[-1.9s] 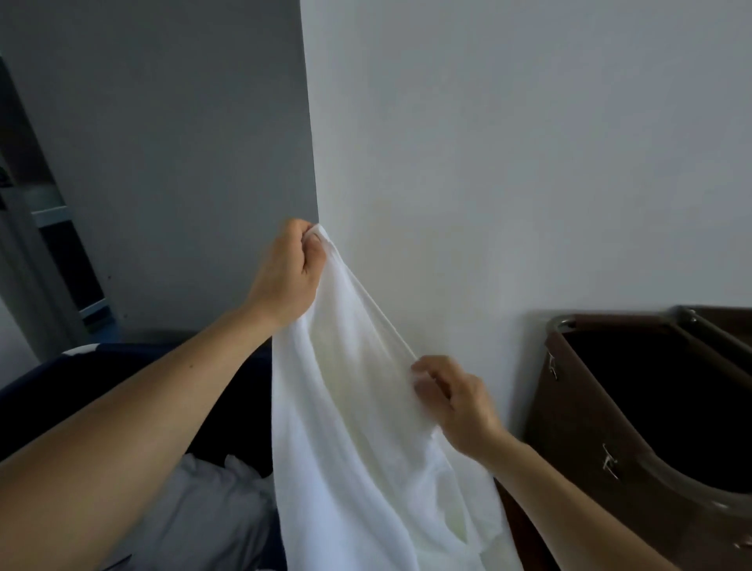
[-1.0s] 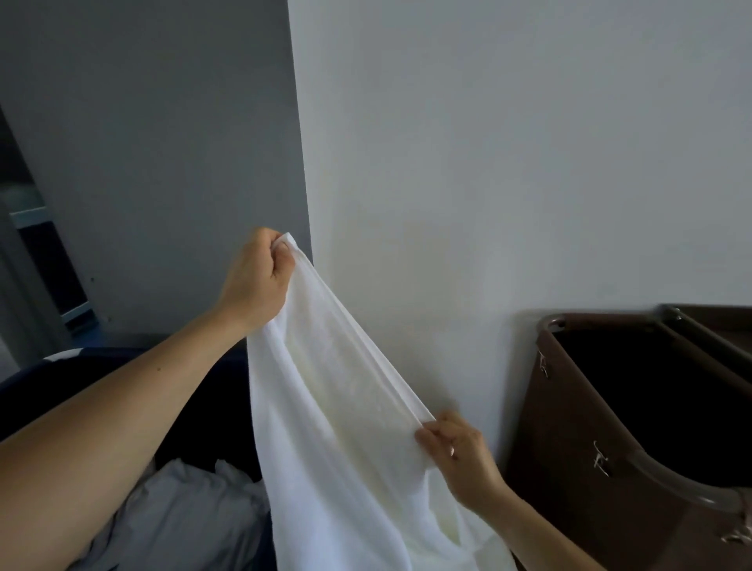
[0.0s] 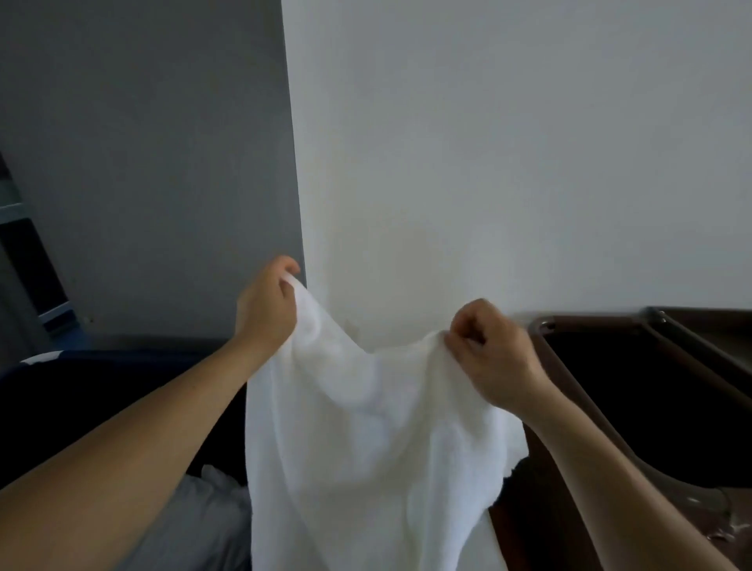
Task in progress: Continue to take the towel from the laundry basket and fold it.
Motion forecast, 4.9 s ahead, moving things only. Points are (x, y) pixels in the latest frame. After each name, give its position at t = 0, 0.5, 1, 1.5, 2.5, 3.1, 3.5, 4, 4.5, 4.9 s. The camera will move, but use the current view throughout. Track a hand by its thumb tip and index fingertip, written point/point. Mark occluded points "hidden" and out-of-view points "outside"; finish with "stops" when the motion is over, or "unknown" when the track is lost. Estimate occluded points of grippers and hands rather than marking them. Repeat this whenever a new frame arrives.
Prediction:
white towel: (370, 447) (407, 484) (437, 331) (411, 449) (403, 461) (396, 467) (403, 451) (401, 462) (405, 473) (396, 472)
left hand: (277, 286)/(296, 275) (431, 383)/(405, 402) (388, 108)/(371, 147) (337, 324)/(329, 343) (332, 335)/(326, 351) (326, 332)/(321, 345) (314, 330)/(308, 351) (321, 342)/(313, 361) (339, 344)/(335, 354) (327, 340)/(323, 351)
right hand: (449, 335)/(455, 334) (426, 383)/(438, 374) (541, 226)/(550, 212) (507, 449)/(510, 434) (542, 431)/(550, 417) (528, 466)/(536, 473) (549, 400)/(558, 398) (529, 447)/(534, 453) (559, 445)/(563, 457) (536, 451)/(520, 461)

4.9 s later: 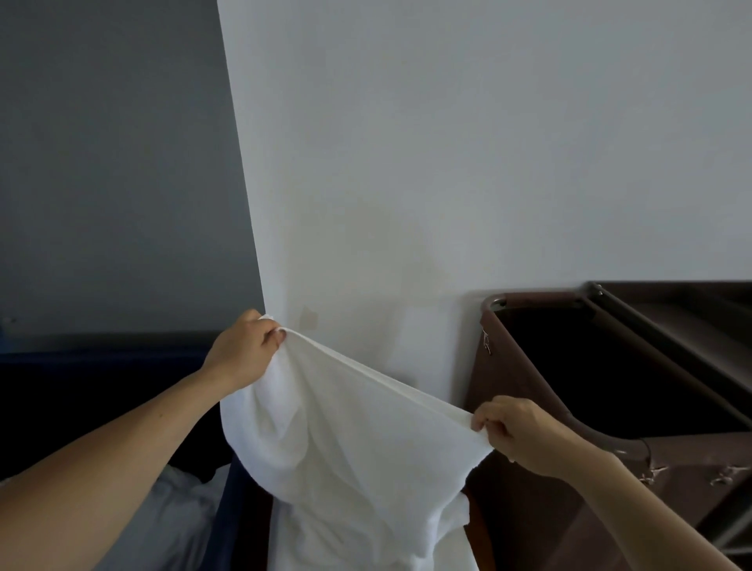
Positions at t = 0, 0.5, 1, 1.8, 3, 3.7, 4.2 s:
white towel: (353, 453) (357, 436) (360, 462) (376, 481) (268, 403) (325, 460) (320, 476)
left hand: (278, 326)/(275, 338) (274, 323)/(269, 339) (222, 353)/(230, 344) (372, 368)/(369, 381) (217, 221)/(231, 211) (263, 296)/(272, 290) (245, 309)/(254, 301)
right hand: (485, 421)/(471, 432) (497, 378)/(498, 372) (499, 397)/(497, 394) (391, 377)/(381, 359) (287, 400)/(299, 366) (391, 478)/(378, 429) (407, 484)/(407, 474)

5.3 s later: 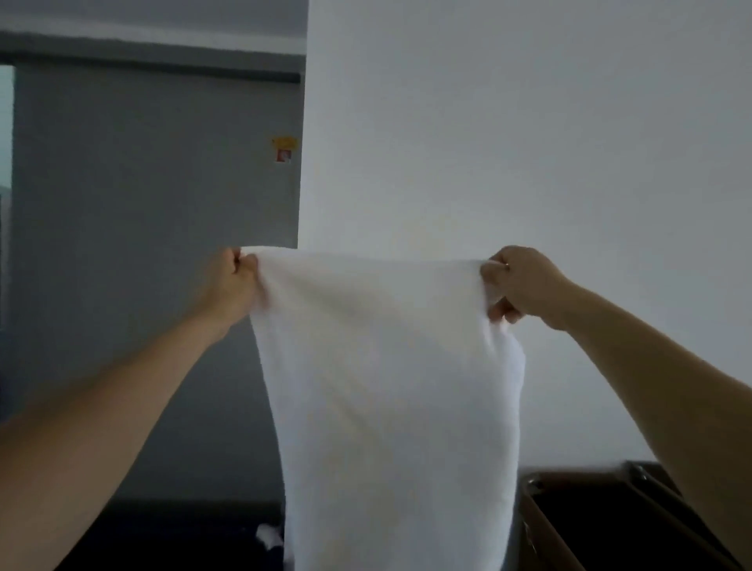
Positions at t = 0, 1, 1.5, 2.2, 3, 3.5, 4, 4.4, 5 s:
white towel: (394, 406) (404, 395) (399, 430) (418, 529) (393, 494) (411, 498) (413, 427) (417, 477) outside
left hand: (249, 255)/(252, 265) (257, 243)/(261, 251) (261, 250)/(266, 262) (295, 370)/(299, 382) (288, 331)/(288, 339) (289, 334)/(286, 340) (301, 256)/(302, 263) (262, 347)/(263, 356) outside
right hand: (494, 259)/(490, 271) (490, 244)/(502, 260) (511, 252)/(527, 269) (513, 373)/(528, 387) (505, 342)/(518, 357) (509, 347)/(515, 358) (521, 282)/(530, 295) (536, 364)/(544, 379) outside

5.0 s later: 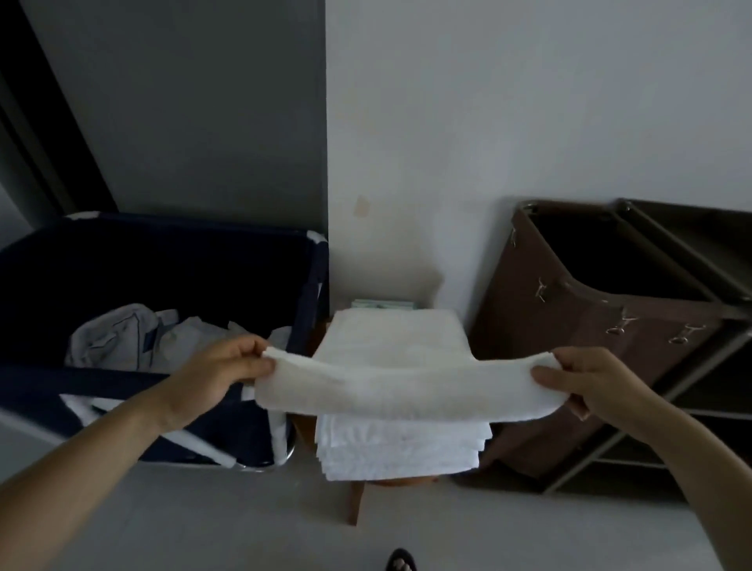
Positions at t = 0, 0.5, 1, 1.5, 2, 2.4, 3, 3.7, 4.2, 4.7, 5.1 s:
white towel: (399, 371) (402, 366) (398, 366) (398, 362) (399, 341) (400, 347) (399, 340) (413, 238) (409, 331) (403, 383) (402, 382)
left hand: (274, 365)/(281, 372) (318, 316)/(320, 326) (348, 326)/(346, 333) (346, 333)/(346, 338) (350, 298)/(345, 306) (343, 354)/(327, 351) (348, 347)/(333, 350) (360, 212)/(361, 215) (344, 331)/(343, 329) (346, 396)/(333, 402) (350, 359)/(342, 359)
right hand: (535, 373)/(546, 389) (490, 337)/(489, 343) (447, 337)/(449, 340) (449, 351)/(449, 354) (451, 304)/(450, 309) (447, 359)/(452, 364) (454, 359)/(460, 367) (473, 221)/(475, 219) (480, 335)/(477, 330) (465, 379)/(475, 396) (447, 358)/(456, 350)

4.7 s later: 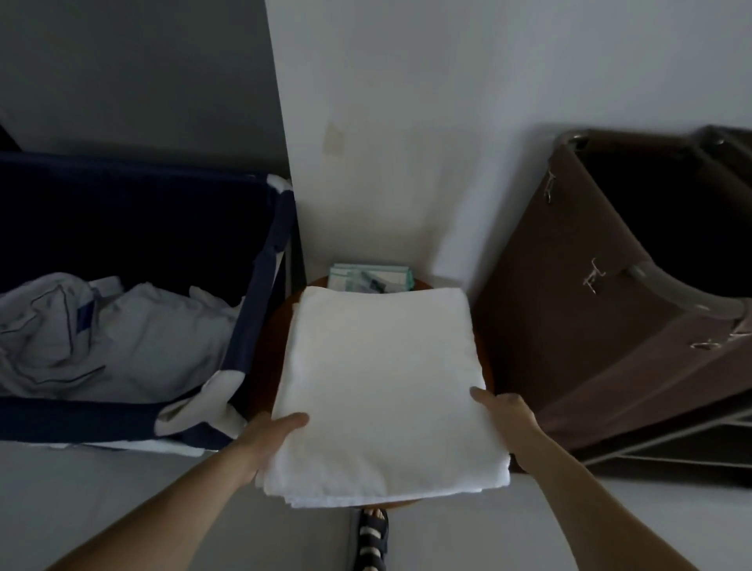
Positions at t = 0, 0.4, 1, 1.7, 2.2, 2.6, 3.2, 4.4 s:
white towel: (385, 394) (383, 289) (389, 287) (375, 358) (337, 324) (428, 331) stops
white towel: (159, 341) (159, 341) (159, 341) (159, 341) (159, 341) (159, 341) (159, 341) (196, 351)
left hand: (307, 418)/(291, 423) (316, 361)/(306, 359) (310, 370)/(293, 372) (303, 386)/(288, 390) (321, 383)/(291, 350) (351, 389)/(336, 355) (224, 291)/(203, 262) (181, 351)/(186, 311)
right hand: (469, 391)/(481, 408) (446, 356)/(457, 344) (443, 374)/(456, 380) (470, 396)/(485, 415) (439, 380)/(464, 351) (400, 391)/(411, 357) (250, 279)/(258, 245) (204, 341)/(209, 330)

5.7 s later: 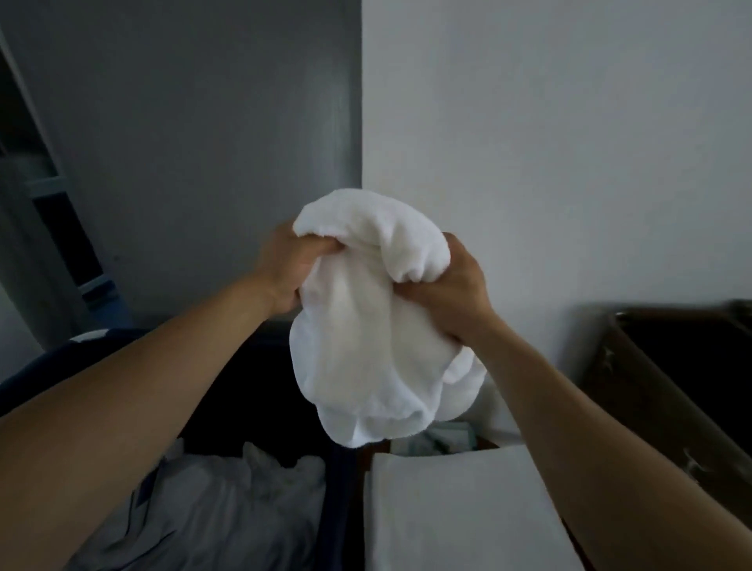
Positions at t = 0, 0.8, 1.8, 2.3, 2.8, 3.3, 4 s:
white towel: (378, 318) (509, 524) (546, 467) (501, 543) (491, 549) (536, 499) (497, 551)
left hand: (345, 246)/(346, 225) (490, 535)/(457, 481) (511, 416)/(518, 399) (431, 517)/(415, 482) outside/(449, 475) (480, 495)/(471, 469) outside/(466, 520)
right hand: (393, 286)/(417, 248) (518, 509)/(531, 460) (557, 467)/(574, 381) (544, 532)/(546, 459) (515, 569)/(506, 498) (546, 438)/(537, 435) (524, 531)/(526, 478)

